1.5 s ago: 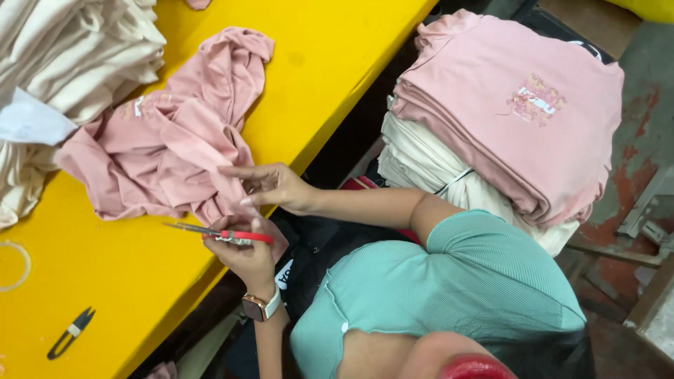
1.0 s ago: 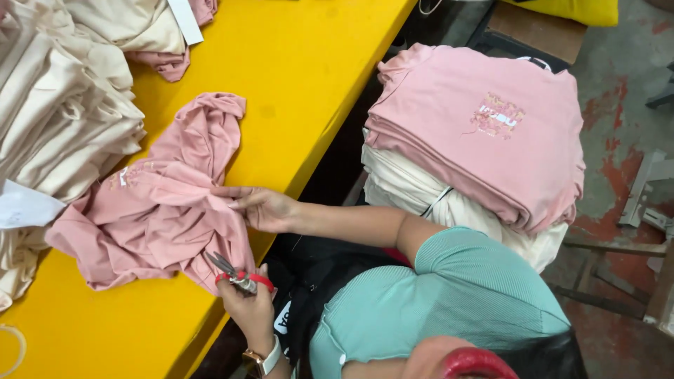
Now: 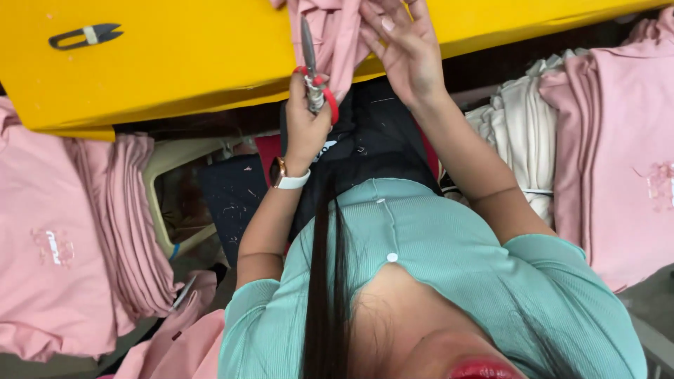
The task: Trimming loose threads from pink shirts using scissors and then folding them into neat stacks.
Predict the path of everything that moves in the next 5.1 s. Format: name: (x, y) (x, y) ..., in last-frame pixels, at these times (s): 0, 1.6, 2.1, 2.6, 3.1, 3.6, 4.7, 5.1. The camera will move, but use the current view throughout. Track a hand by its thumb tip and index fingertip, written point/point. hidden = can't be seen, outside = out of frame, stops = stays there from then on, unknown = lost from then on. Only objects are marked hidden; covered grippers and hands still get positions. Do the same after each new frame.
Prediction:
red-handled scissors: (313, 80) (325, 125) (237, 112) (258, 89) (304, 44) (307, 38) (289, 71) (302, 78)
crumpled pink shirt: (335, 37) outside outside outside outside outside (322, 28) (328, 31)
left hand: (328, 95)/(319, 75) (329, 143)/(326, 123) (246, 133)/(242, 113) (285, 104)/(272, 91) (322, 64)/(300, 41) (337, 59)/(302, 26) (317, 86)/(300, 75) (330, 94)/(317, 85)

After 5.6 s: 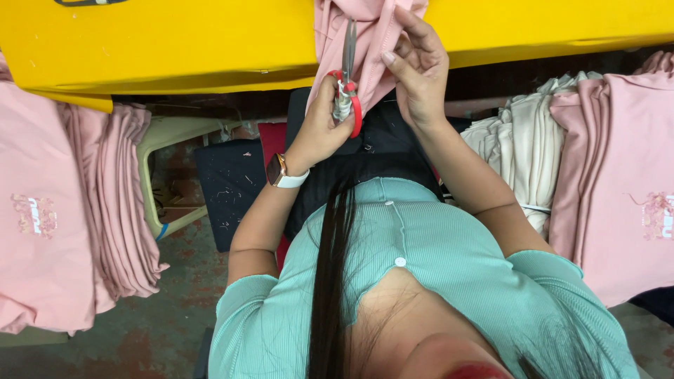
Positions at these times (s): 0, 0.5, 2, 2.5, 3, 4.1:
red-handled scissors: (345, 84) (356, 100) (372, 79) (376, 80) (378, 76) (387, 72)
crumpled pink shirt: (363, 37) (357, 37) (360, 23) stops
left hand: (354, 111)/(350, 89) (347, 125)/(345, 104) (355, 109)/(359, 80) (358, 110)/(365, 78) (367, 102)/(371, 75) (373, 107)/(377, 71)
right hand: (382, 56)/(400, 14) (394, 54)/(417, 8) (404, 45)/(429, 4) (414, 41)/(431, 10) (410, 46)/(439, 2) (418, 45)/outside

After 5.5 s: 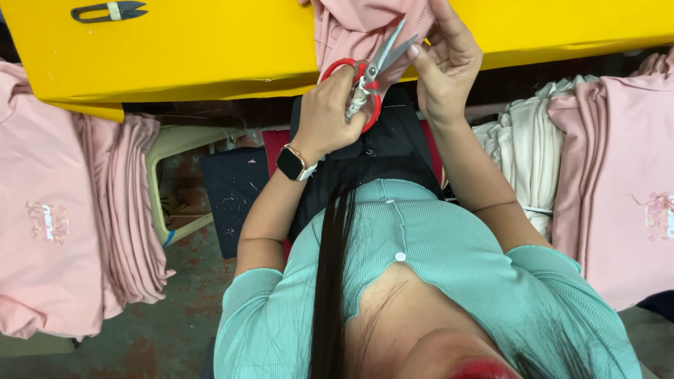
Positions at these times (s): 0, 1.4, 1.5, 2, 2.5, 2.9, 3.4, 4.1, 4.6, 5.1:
red-handled scissors: (368, 78) (382, 71) (382, 71) (382, 65) (363, 62) (375, 66) (361, 63) (178, 21) (177, 13) (177, 13)
crumpled pink shirt: (358, 27) (357, 26) (356, 27) (355, 26) (357, 25) (355, 23) (361, 28) (399, 35) (407, 30) outside
left hand: (362, 105)/(360, 78) (370, 100)/(374, 74) (370, 100)/(374, 74) (369, 97)/(369, 67) (358, 97)/(357, 69) (368, 93)/(363, 69) (354, 92)/(357, 72) (213, 47)/(214, 53) (343, 48)/(327, 23) outside
right hand: (409, 47)/(441, 3) (401, 55)/(438, 6) (400, 55)/(440, 6) (395, 59)/(434, 8) (397, 61)/(437, 6) (395, 63)/(437, 3) (398, 61)/(440, 7) (537, 19)/outside unknown

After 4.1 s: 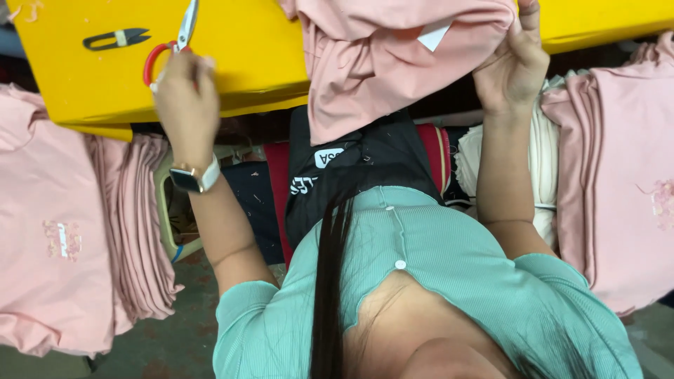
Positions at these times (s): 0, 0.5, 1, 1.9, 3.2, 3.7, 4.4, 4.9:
red-handled scissors: (179, 49) (178, 43) (178, 43) (178, 43) (178, 43) (178, 43) (167, 8) (168, 17)
crumpled pink shirt: (384, 47) (391, 42) outside outside outside outside outside outside
left hand: (211, 71)/(212, 76) (331, 63)/(315, 41) outside (320, 91)/(313, 90) (333, 71)/(328, 66) (210, 54)/(172, 25) (165, 36)/(145, 16) (189, 46)/(173, 30)

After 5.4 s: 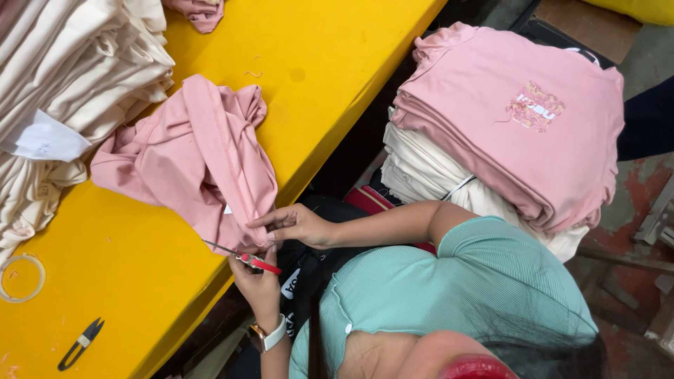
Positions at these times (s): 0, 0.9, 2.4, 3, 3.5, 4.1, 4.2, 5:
red-handled scissors: (245, 258) (261, 243) (256, 254) (262, 261) (273, 252) (274, 249) (275, 247) (275, 242)
crumpled pink shirt: (193, 160) (196, 157) (195, 173) (245, 223) (241, 227) stops
left hand: (272, 247)/(249, 244) (288, 238)/(271, 238) (268, 240)/(250, 240) (287, 269)/(266, 259) (289, 269)/(271, 253) (289, 266)/(273, 252) (290, 265)/(274, 251) (292, 261)/(278, 246)
right hand: (267, 239)/(250, 223) (261, 175)/(235, 157) (263, 234)/(248, 215) (270, 228)/(250, 203) (271, 224)/(255, 195) (270, 222)/(257, 192) stops

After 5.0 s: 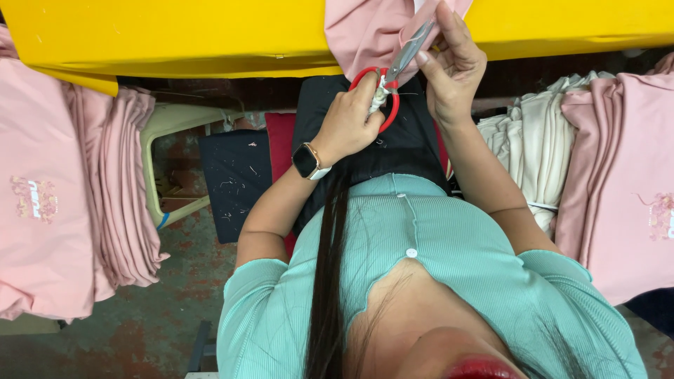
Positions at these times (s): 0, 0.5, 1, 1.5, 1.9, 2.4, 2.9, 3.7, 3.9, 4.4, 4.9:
red-handled scissors: (386, 81) (393, 77) (396, 74) (400, 72) (397, 78) (398, 78) (397, 77) (399, 64) (398, 59) (393, 62) (391, 63)
crumpled pink shirt: (377, 26) (376, 26) (379, 16) (379, 13) (377, 16) (377, 17) (372, 17) outside outside outside outside
left hand: (373, 113)/(377, 87) (377, 111)/(382, 79) (381, 109)/(385, 79) (383, 107)/(388, 75) (381, 111)/(386, 80) (381, 111)/(387, 84) (380, 109)/(389, 76) (392, 93)/(400, 60) (389, 93)/(393, 65) (387, 94)/(387, 69) (385, 96)/(385, 67)
right hand: (418, 52)/(444, 10) (421, 54)/(449, 10) (420, 50)/(450, 4) (424, 51)/(456, 1) (432, 49)/(456, 8) (436, 47)/(458, 11) (437, 42)/(459, 9) (445, 31)/outside (448, 34)/outside (439, 33)/outside (437, 36)/outside

